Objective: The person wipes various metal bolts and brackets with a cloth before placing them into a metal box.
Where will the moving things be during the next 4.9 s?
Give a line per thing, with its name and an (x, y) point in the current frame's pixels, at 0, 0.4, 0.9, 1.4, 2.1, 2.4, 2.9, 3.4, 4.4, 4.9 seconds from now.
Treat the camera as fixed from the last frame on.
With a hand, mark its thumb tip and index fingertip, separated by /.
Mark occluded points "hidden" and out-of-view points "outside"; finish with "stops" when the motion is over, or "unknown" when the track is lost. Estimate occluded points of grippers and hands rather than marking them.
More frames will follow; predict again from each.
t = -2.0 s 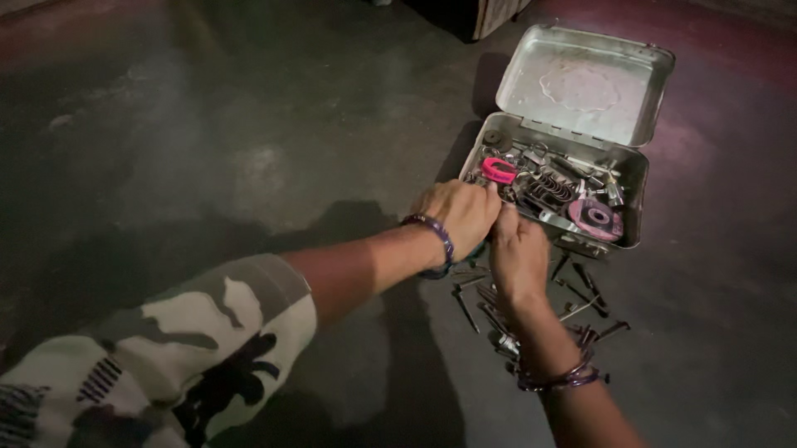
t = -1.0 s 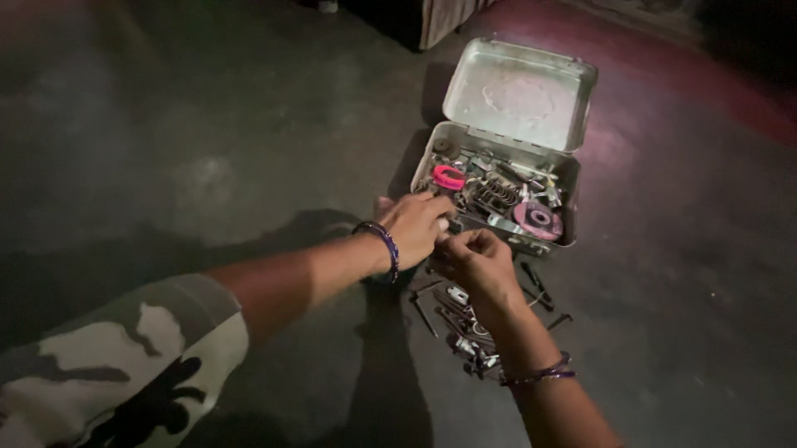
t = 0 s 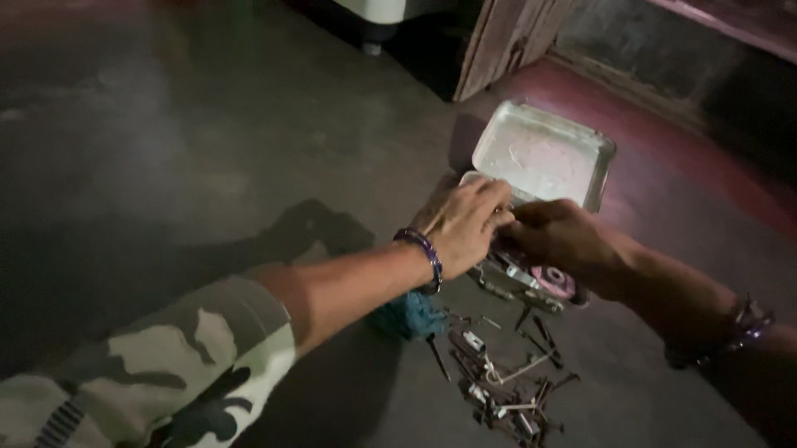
small shiny metal fitting: (503, 212) (473, 220) (441, 230) (436, 236) (436, 218) (439, 222) (445, 213) (445, 216) (446, 223) (440, 251)
left hand: (503, 213)/(500, 203) (463, 198)/(454, 224) (436, 231)/(443, 220) (441, 210)/(426, 228) (431, 214)/(439, 206) (438, 211)/(434, 213) (443, 214)/(441, 205) (436, 210)/(435, 209) (439, 221)/(435, 213) (418, 301)/(418, 278)
right hand: (513, 229)/(502, 241) (463, 229)/(458, 229) (446, 238)/(440, 243) (437, 240)/(433, 236) (442, 225)/(436, 225) (450, 217)/(441, 235) (458, 216)/(443, 231) (452, 206)/(444, 213) (455, 213)/(451, 234) (448, 248)/(446, 261)

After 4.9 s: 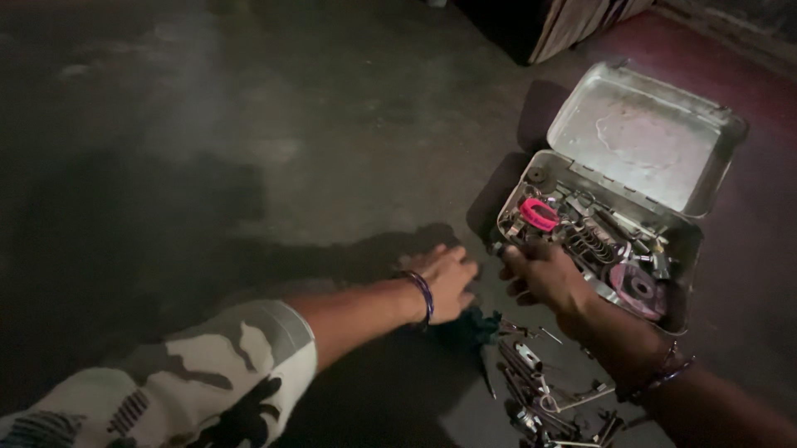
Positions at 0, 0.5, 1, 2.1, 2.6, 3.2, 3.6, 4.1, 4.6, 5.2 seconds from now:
teal cloth rag: (466, 329) (462, 258) (518, 232) (562, 196) (566, 164) (537, 221) (574, 189) (560, 201) (567, 276) (586, 285)
small shiny metal fitting: (499, 249) (497, 249) hidden hidden hidden hidden hidden (588, 191) hidden hidden
left hand: (468, 305)/(471, 277) (471, 239)/(468, 237) (522, 174)/(517, 179) (532, 182)/(540, 156) (552, 133)/(556, 113) (542, 147)/(535, 136) (571, 146)/(556, 128) (582, 116)/(558, 116) (611, 159)/(580, 180) (625, 175)/(607, 193)
right hand: (511, 248)/(505, 261) (504, 256)/(508, 253) (537, 200)/(526, 209) (561, 189)/(536, 218) (571, 171)/(556, 205) (573, 161)/(554, 207) (583, 174)/(555, 185) (646, 164)/(613, 168) (623, 197)/(618, 208) (639, 209)/(614, 218)

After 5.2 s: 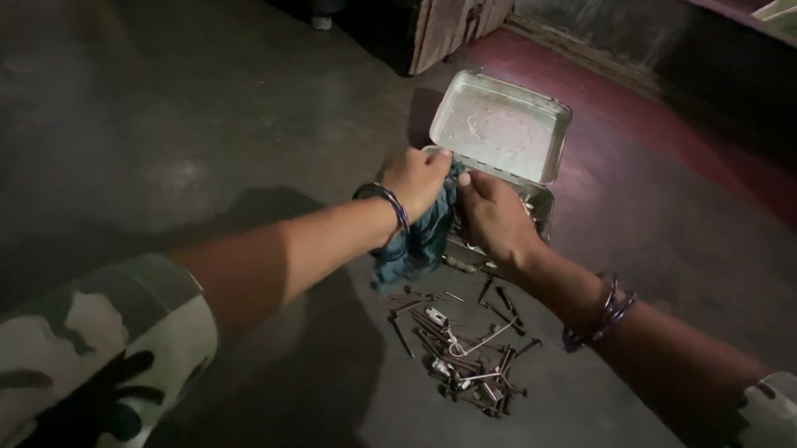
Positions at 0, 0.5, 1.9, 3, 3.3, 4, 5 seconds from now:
teal cloth rag: (420, 236) (521, 223) (495, 278) (526, 331) (487, 271) (488, 322) (451, 250)
left hand: (448, 151)/(444, 169) (536, 201)/(539, 180) (584, 240)/(558, 235) (578, 260)/(570, 290) (591, 265)/(572, 296) (548, 258)/(530, 270) (533, 252)/(514, 265)
right hand: (462, 176)/(453, 188) (546, 220)/(524, 230) (570, 240)/(561, 254) (586, 282)/(572, 311) (603, 294)/(584, 312) (565, 277)/(540, 295) (536, 266)/(525, 288)

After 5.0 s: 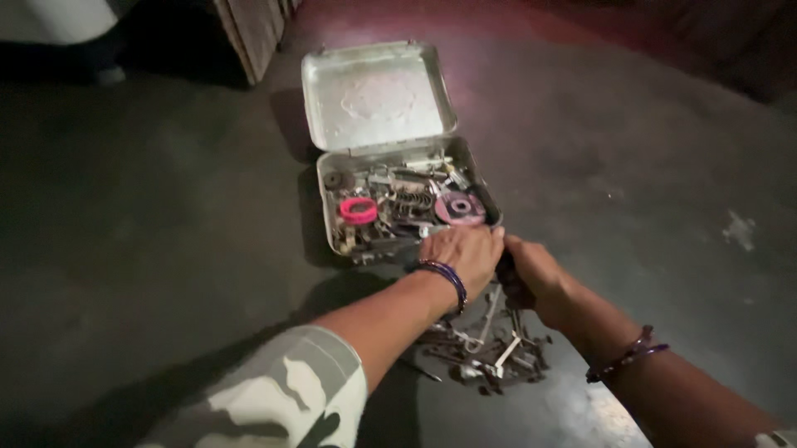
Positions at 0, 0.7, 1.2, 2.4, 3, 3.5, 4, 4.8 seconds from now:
teal cloth rag: (417, 269) (388, 261) (398, 247) (394, 269) (465, 291) (445, 285) (514, 346) (496, 282)
long thin dark bolt: hidden hidden hidden hidden hidden hidden (549, 342) (538, 309)
left hand: (501, 229)/(485, 246) (411, 211)/(405, 218) (437, 210)/(420, 218) (452, 303)/(465, 257) (457, 309)/(468, 284) (431, 300)/(438, 283) (498, 367)/(536, 344) (510, 278)/(519, 253)
right hand: (505, 232)/(507, 262) (449, 184)/(449, 192) (463, 203)/(461, 194) (499, 283)/(494, 259) (504, 320)/(485, 302) (490, 311)/(486, 308) (566, 340)/(568, 334) (552, 314)/(552, 318)

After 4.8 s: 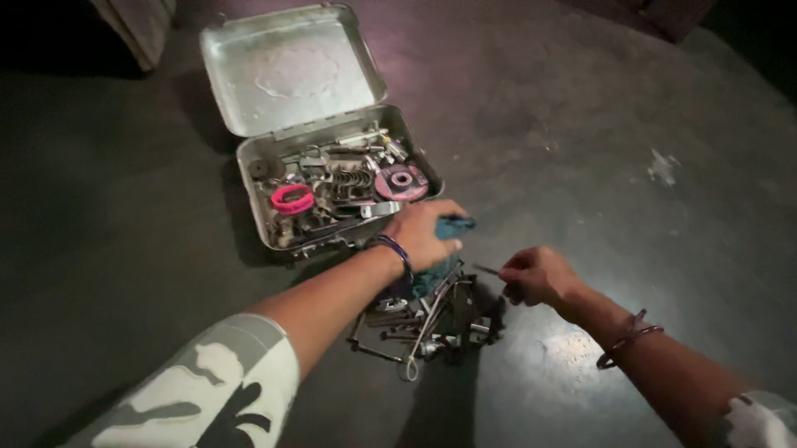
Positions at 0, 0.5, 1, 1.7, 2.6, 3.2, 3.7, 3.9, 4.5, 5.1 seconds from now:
teal cloth rag: (441, 255) (382, 308) (373, 286) (362, 260) (311, 279) (278, 291) (278, 291) (278, 291) (266, 305) (332, 303)
long thin dark bolt: (489, 270) (444, 244) (432, 239) hidden (325, 135) hidden hidden hidden hidden hidden
left hand: (457, 247)/(462, 218) (418, 263)/(433, 246) (405, 270)/(414, 244) (366, 286)/(374, 262) (302, 194)/(309, 177) (317, 174)/(330, 161) (432, 234)/(442, 225) (441, 272)/(446, 261) (350, 331)/(370, 283) (339, 311)/(367, 266)
right hand: (503, 272)/(504, 276) (442, 248)/(440, 267) (431, 237)/(438, 238) (401, 265)/(401, 259) (332, 135)/(338, 132) (375, 146)/(362, 130) (489, 251)/(475, 243) (499, 291)/(485, 277) (506, 308)/(499, 301) (488, 294)/(491, 297)

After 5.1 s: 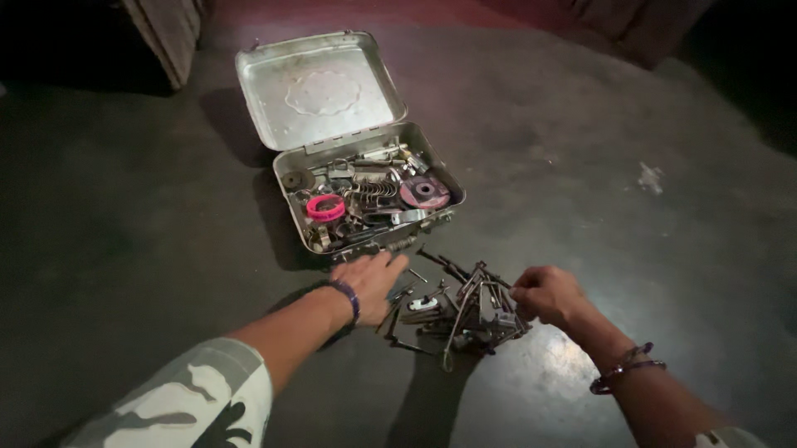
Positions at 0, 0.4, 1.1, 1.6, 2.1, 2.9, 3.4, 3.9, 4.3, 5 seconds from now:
teal cloth rag: (391, 287) (460, 279) (435, 268) (458, 256) (461, 244) (500, 248) hidden hidden hidden hidden
dark steel bolt: (506, 286) (483, 273) (481, 266) (480, 260) (464, 253) (465, 254) (465, 255) (453, 265) (449, 263) (438, 261)
left hand: (380, 305)/(404, 264) (445, 293)/(472, 271) (434, 278)/(448, 259) (450, 256)/(470, 248) (439, 258)/(457, 242) (464, 261)/(481, 245) (451, 254)/(464, 236) (428, 252)/(449, 246) (425, 258)/(443, 258) (416, 261)/(429, 259)
right hand: (515, 289)/(515, 293) (475, 279)/(466, 286) (460, 272)/(463, 286) (485, 265)/(498, 271) (474, 254)/(482, 263) (483, 260)/(483, 259) (476, 258)/(482, 260) (460, 271)/(466, 272) (443, 260)/(441, 270) (442, 268)/(446, 273)

